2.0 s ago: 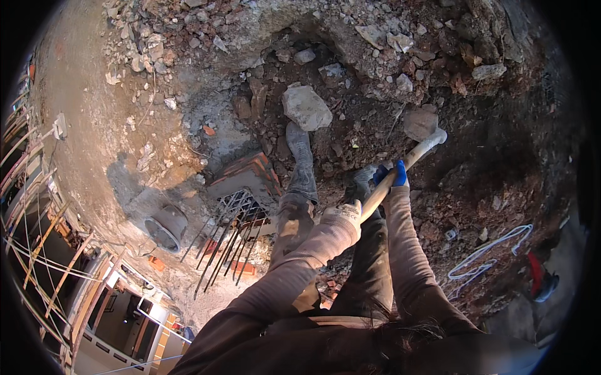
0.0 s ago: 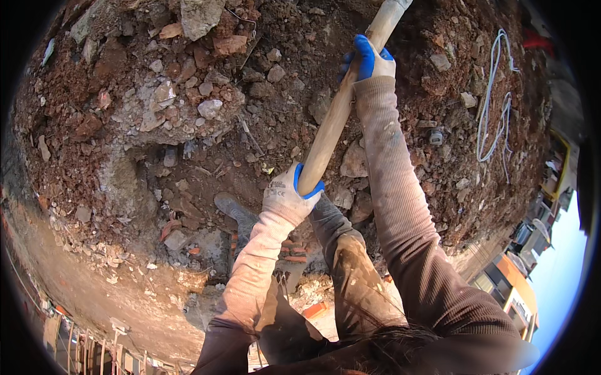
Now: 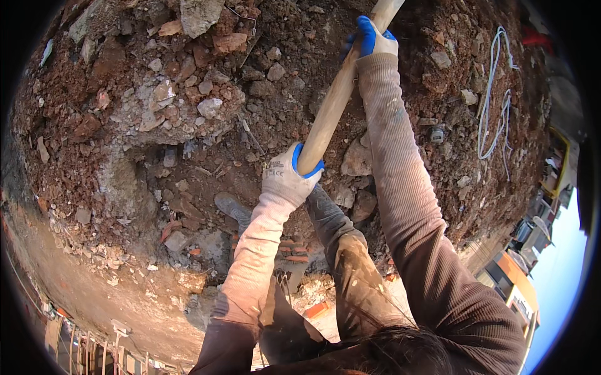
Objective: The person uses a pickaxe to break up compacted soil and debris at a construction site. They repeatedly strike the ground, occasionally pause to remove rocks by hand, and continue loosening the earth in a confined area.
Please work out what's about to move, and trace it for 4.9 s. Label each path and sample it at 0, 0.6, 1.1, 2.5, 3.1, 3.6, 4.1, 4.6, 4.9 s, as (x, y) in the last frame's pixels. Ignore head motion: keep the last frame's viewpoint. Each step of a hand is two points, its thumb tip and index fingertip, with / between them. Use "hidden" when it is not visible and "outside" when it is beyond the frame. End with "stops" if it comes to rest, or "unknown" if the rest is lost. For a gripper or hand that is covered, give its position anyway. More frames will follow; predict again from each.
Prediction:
wooden-handled digging hoe: (347, 77) (255, 180) (275, 183) (318, 143) (296, 177) outside outside (407, 50) (349, 132)
left hand: (320, 167)/(306, 152) (235, 293)/(224, 286) (261, 294)/(251, 288) (271, 257)/(264, 245) (310, 291)/(299, 284) (390, 27)/(374, 20) (402, 108)/(392, 95) (415, 171)/(398, 154) (351, 251)/(340, 242)
right hand: (362, 18)/(360, 27) (241, 182)/(246, 186) (255, 197)/(259, 200) (303, 142)/(306, 147) (286, 194)/(293, 194) outside outside/(419, 1) (386, 57)/(392, 69) (329, 145)/(342, 148)

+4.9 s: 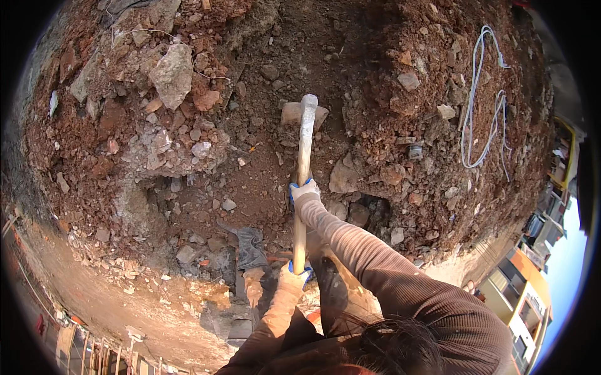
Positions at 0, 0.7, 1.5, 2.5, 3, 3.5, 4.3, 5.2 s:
wooden-handled digging hoe: (303, 172) (282, 126) (301, 150) (198, 263) (257, 283) (293, 197) (268, 248) (364, 340)
left hand: (307, 272)/(300, 264) (286, 229)/(275, 217) (290, 245)/(283, 233) (197, 333)/(193, 326) (227, 342)/(223, 332) (262, 287)/(258, 275) (291, 302)/(288, 300) outside
right hand: (288, 185)/(301, 185) (268, 130)/(275, 133) (290, 147)/(299, 152) (188, 274)/(195, 272) (250, 277)/(254, 273) (281, 195)/(283, 200) (254, 220)/(266, 212) (367, 324)/(358, 321)

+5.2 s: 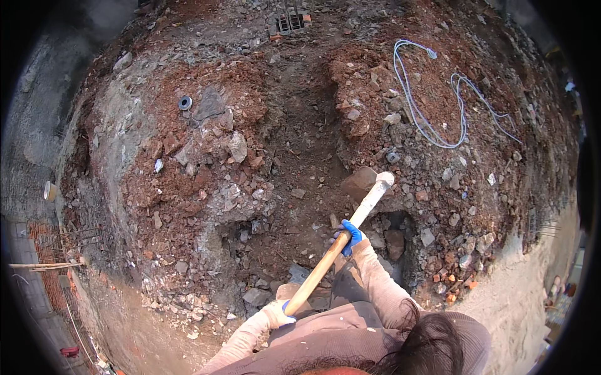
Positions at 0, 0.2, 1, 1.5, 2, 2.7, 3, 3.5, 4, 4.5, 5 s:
wooden-handled digging hoe: (346, 234) (367, 258) (388, 247) (330, 108) (306, 25) (290, 5) (289, 19) (295, 25) (297, 26) (296, 35) (302, 39)
left hand: (295, 321)/(296, 309) (289, 324)/(287, 309) (310, 279)/(313, 257) (231, 161)/(238, 151) (222, 80)/(227, 78) (235, 45)/(235, 47) (238, 64)/(239, 67) (235, 67)/(237, 71) (237, 72)/(240, 73) (242, 81)/(244, 83) (246, 86)/(247, 87)
right hand: (344, 221)/(341, 225) (388, 225)/(382, 233) (412, 227)/(403, 235) (359, 95)/(357, 100) (331, 15)/(332, 20) outside/(310, 2) (312, 7)/(309, 14) (319, 14)/(318, 22) (319, 15)/(320, 23) (319, 19)/(319, 29) (324, 25)/(324, 34)

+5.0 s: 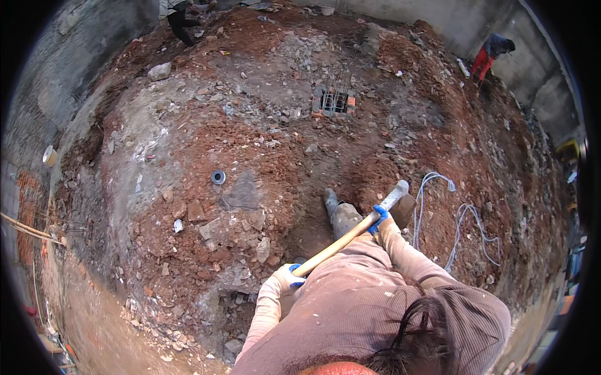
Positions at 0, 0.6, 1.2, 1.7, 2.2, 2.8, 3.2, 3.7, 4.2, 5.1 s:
wooden-handled digging hoe: (355, 232) (353, 227) (354, 220) (345, 231) (282, 213) (230, 233) (232, 198) (231, 183) (227, 188) (230, 192)
left hand: (307, 282)/(304, 272) (306, 279)/(303, 268) (305, 269)/(303, 257) (306, 281)/(300, 270) (291, 264)/(284, 256) (242, 249)/(237, 252) (231, 211)/(225, 206) (214, 182)/(208, 179) (210, 182)/(204, 187) (216, 191)/(209, 191)
right hand: (375, 206)/(370, 212) (370, 199)/(362, 207) (373, 192)/(368, 198) (366, 198)/(363, 204) (277, 195)/(278, 193) (347, 189)/(340, 192) (379, 194)/(369, 198) (375, 199)/(368, 205) (361, 200)/(356, 203) (362, 202)/(357, 207)

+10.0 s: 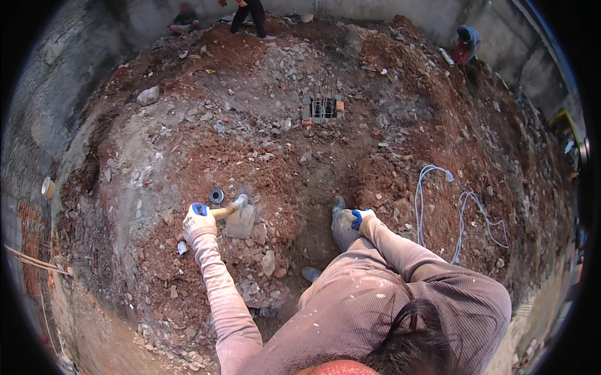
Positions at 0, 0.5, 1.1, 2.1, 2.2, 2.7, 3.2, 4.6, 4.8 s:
wooden-handled digging hoe: (224, 212) (228, 208) (230, 213) (243, 166) (244, 166) (244, 163) (239, 181) (233, 182) (231, 190)
dirt-covered gray-brown rock: hidden hidden hidden (303, 140) (305, 139) (308, 140) (309, 140) (283, 122) hidden
left hand: (209, 204)/(203, 204) (210, 205)/(205, 205) (212, 212)/(206, 211) (226, 127)/(221, 135) (227, 128)/(222, 134) (221, 120)/(218, 128) (211, 135)/(205, 137) (200, 150)/(195, 156) (194, 162)/(189, 165)
right hand: (358, 209)/(355, 212) (359, 207)/(355, 210) (378, 174)/(373, 181) (299, 142)/(303, 135) (301, 141)/(305, 134) (301, 136)/(307, 134) (303, 137)/(308, 136) (283, 114)/(284, 119) (283, 111)/(285, 112)

